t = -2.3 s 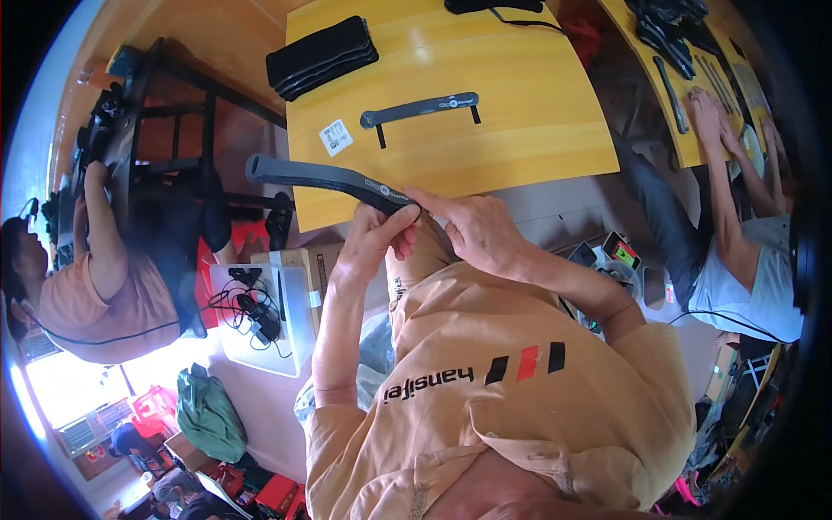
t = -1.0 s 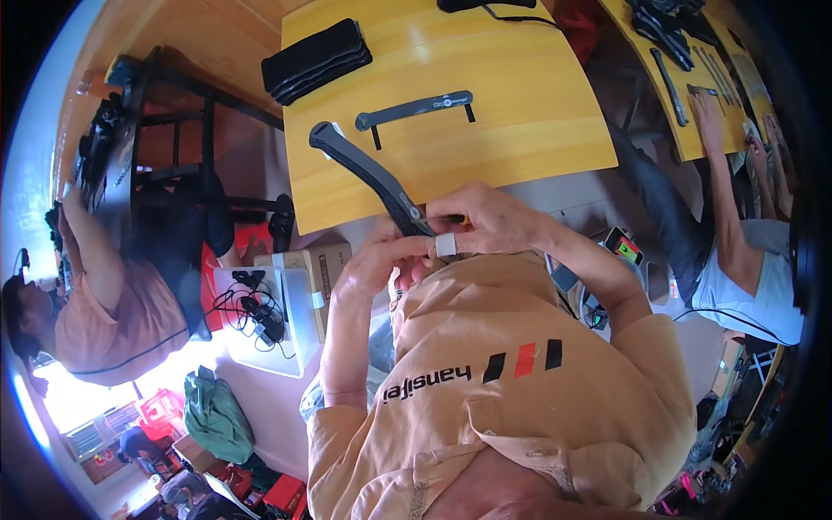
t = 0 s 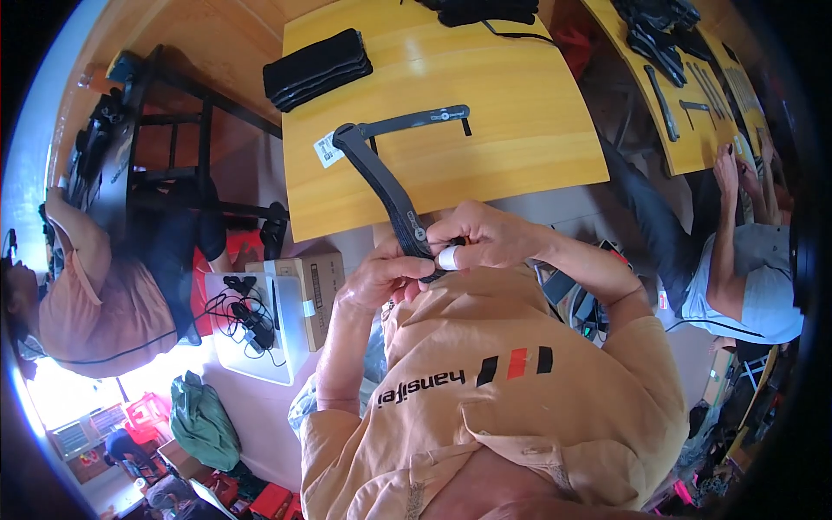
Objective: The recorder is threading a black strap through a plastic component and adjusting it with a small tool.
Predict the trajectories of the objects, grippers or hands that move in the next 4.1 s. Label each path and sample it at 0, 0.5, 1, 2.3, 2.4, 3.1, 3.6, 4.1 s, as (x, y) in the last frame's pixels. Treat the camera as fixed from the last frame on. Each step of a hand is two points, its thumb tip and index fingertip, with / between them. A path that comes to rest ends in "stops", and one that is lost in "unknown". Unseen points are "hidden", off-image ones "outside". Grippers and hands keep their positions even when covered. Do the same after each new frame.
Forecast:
bundle of black straps: (387, 191) (408, 194) (403, 194) (301, 231) (309, 206) (317, 187) stops
black strap with white logo: hidden hidden hidden (605, 74) (620, 111) (562, 131) (452, 182) (416, 144)
small orange and black screwdriver: (455, 242) (455, 242) (455, 220) hidden hidden (611, 114) (549, 139) (506, 126)
left hand: (429, 264)/(434, 260) (431, 248)/(437, 264) (421, 250)/(432, 264) (301, 270)/(315, 290) (313, 236)/(327, 257) (337, 236)/(358, 251) (429, 209)/(429, 204) (366, 158)/(367, 156)
right hand: (448, 265)/(454, 265) (445, 262)/(459, 266) (447, 255)/(450, 265) (651, 63)/(648, 71) (614, 72)/(620, 79) (588, 130)/(565, 113) (515, 154)/(508, 138) (481, 130)/(480, 127)

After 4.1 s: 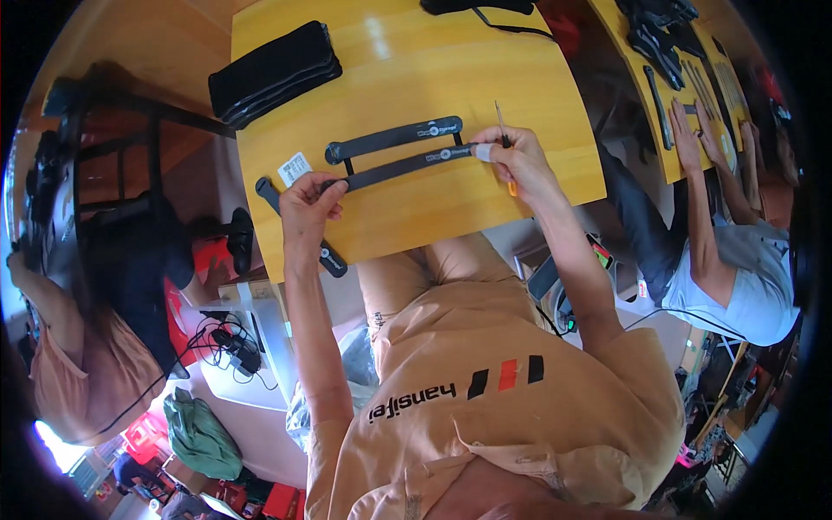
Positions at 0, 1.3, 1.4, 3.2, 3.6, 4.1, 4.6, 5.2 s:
black strap with white logo: (400, 168) (398, 143) stops
small orange and black screwdriver: (506, 146) (487, 122) (488, 121) (486, 122) (488, 121) (485, 121) stops
left hand: (341, 186)/(342, 182) (333, 162)/(331, 161) stops
right hand: (476, 150)/(474, 145) (467, 133)/(467, 124) stops

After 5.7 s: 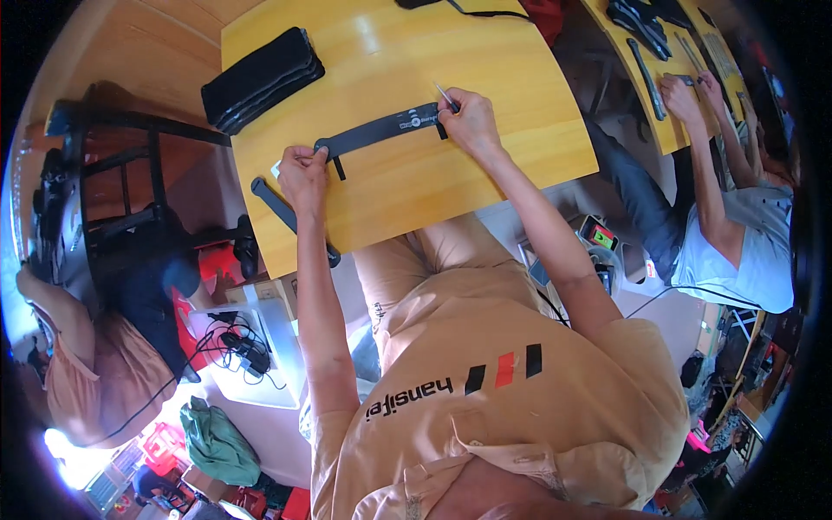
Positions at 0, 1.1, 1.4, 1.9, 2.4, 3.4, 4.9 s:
bundle of black straps: (287, 216) (287, 216) (289, 214) (317, 230) (306, 240) (271, 275) (268, 286)
small orange and black screwdriver: (450, 103) (461, 124) (463, 118) hidden hidden (413, 268) hidden
left hand: (320, 150)/(311, 155) (361, 170)/(315, 146) (310, 222)/(285, 229) (332, 223)/(329, 215) (342, 248)/(348, 225) (346, 268)/(328, 248) (357, 257)/(337, 240)
right hand: (447, 110)/(446, 110) (466, 128)/(459, 117) (468, 122)/(465, 114) (410, 237)/(389, 214) (412, 260)/(386, 230) (440, 263)/(381, 246) (411, 250)/(370, 227)

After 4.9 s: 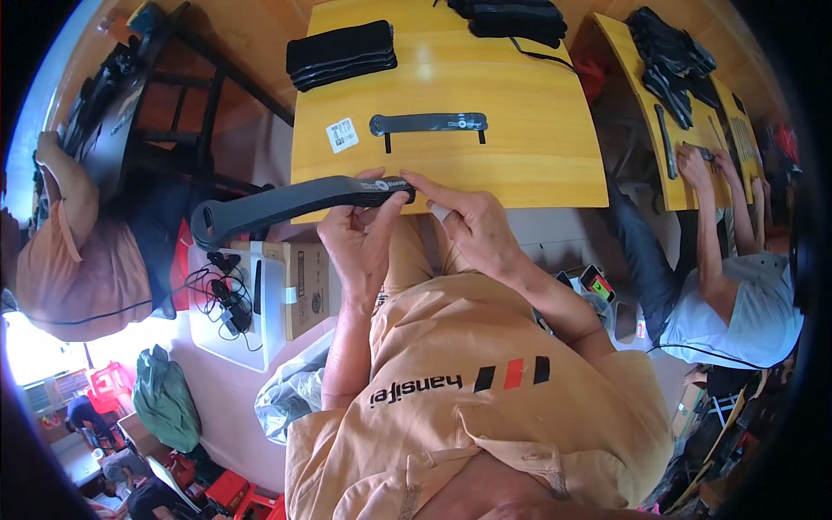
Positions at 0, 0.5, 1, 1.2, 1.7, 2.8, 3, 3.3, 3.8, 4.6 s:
bundle of black straps: (306, 198) (310, 195) (314, 185) (315, 182) (331, 168) (340, 169) (338, 171) (360, 172) (381, 168) (464, 227)
small orange and black screwdriver: hidden hidden hidden hidden (426, 211) hidden hidden (472, 248) (478, 219) (473, 221)
left hand: (395, 194)/(383, 176) (401, 194)/(397, 179) (405, 194)/(410, 195) (405, 196)/(410, 198) (403, 206)/(408, 214) (419, 211)/(418, 221) (418, 212)/(416, 221) (422, 234)/(420, 241) (422, 223)/(422, 235) (449, 276)/(444, 296)
right hand: (440, 207)/(413, 174) (443, 217)/(416, 176) (443, 218)/(418, 178) (442, 212)/(413, 178) (447, 228)/(409, 194) (453, 223)/(422, 194) (447, 225)/(419, 188) (455, 240)/(421, 224) (451, 232)/(445, 219) (489, 259)/(493, 267)

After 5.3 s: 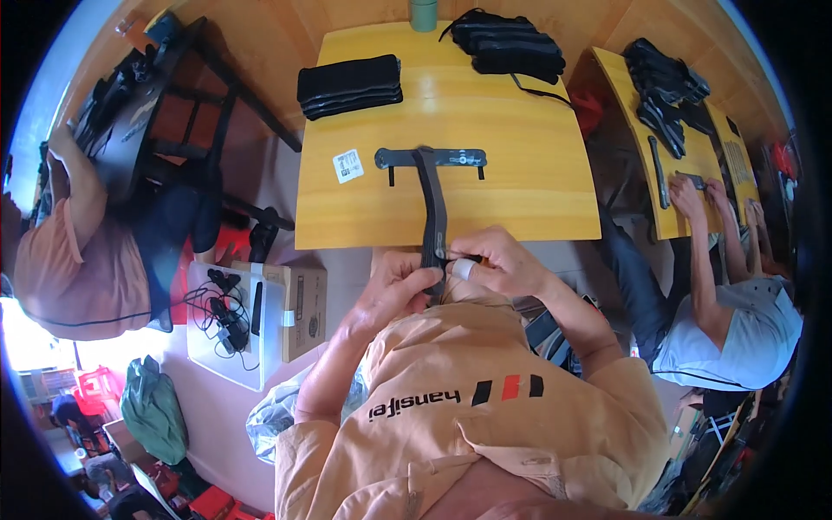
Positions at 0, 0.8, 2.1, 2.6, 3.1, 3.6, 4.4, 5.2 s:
bundle of black straps: (435, 221) (415, 324) (343, 195) (332, 183) stops
black strap with white logo: (488, 290) (499, 280) (518, 223) (470, 249) (435, 217) (428, 174) stops
small orange and black screwdriver: (465, 256) hidden (622, 198) (534, 233) (520, 200) (509, 170) stops
left hand: (437, 264)/(440, 281) (356, 352)/(346, 359) (351, 233)/(358, 240) (461, 237)/(456, 215) (387, 227)/(388, 231) (373, 178)/(374, 175) (379, 175)/(374, 178) (378, 171)/(374, 177)
right hand: (452, 270)/(460, 267) (561, 224)/(550, 238) (595, 198)/(586, 185) (501, 244)/(496, 234) (496, 210)/(496, 207) (487, 174)/(486, 171) stops

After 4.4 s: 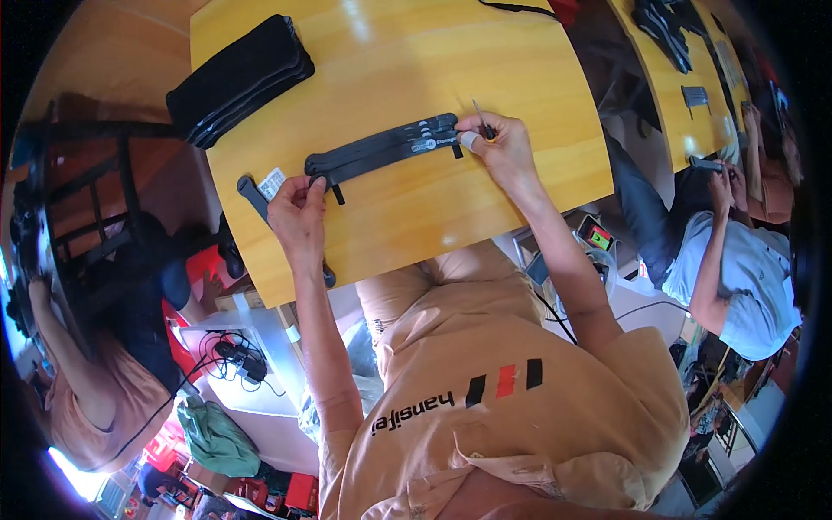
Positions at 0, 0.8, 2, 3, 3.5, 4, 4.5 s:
bundle of black straps: (263, 208) (263, 208) (263, 208) (263, 208) (263, 208) (289, 257) (327, 272)
small orange and black screwdriver: (485, 126) (485, 124) (480, 123) (467, 124) (475, 108) (464, 193) (443, 309)
left hand: (320, 180)/(316, 184) (317, 176)/(316, 182) (316, 173)/(315, 180) (316, 172)/(303, 179) (289, 199)/(268, 210) (305, 257)/(300, 257) (369, 290)/(368, 267)
right hand: (462, 135)/(459, 129) (466, 135)/(466, 126) (467, 133)/(465, 127) (463, 131)/(462, 125) (467, 118)/(467, 114) (437, 210)/(432, 199) (410, 315)/(400, 297)

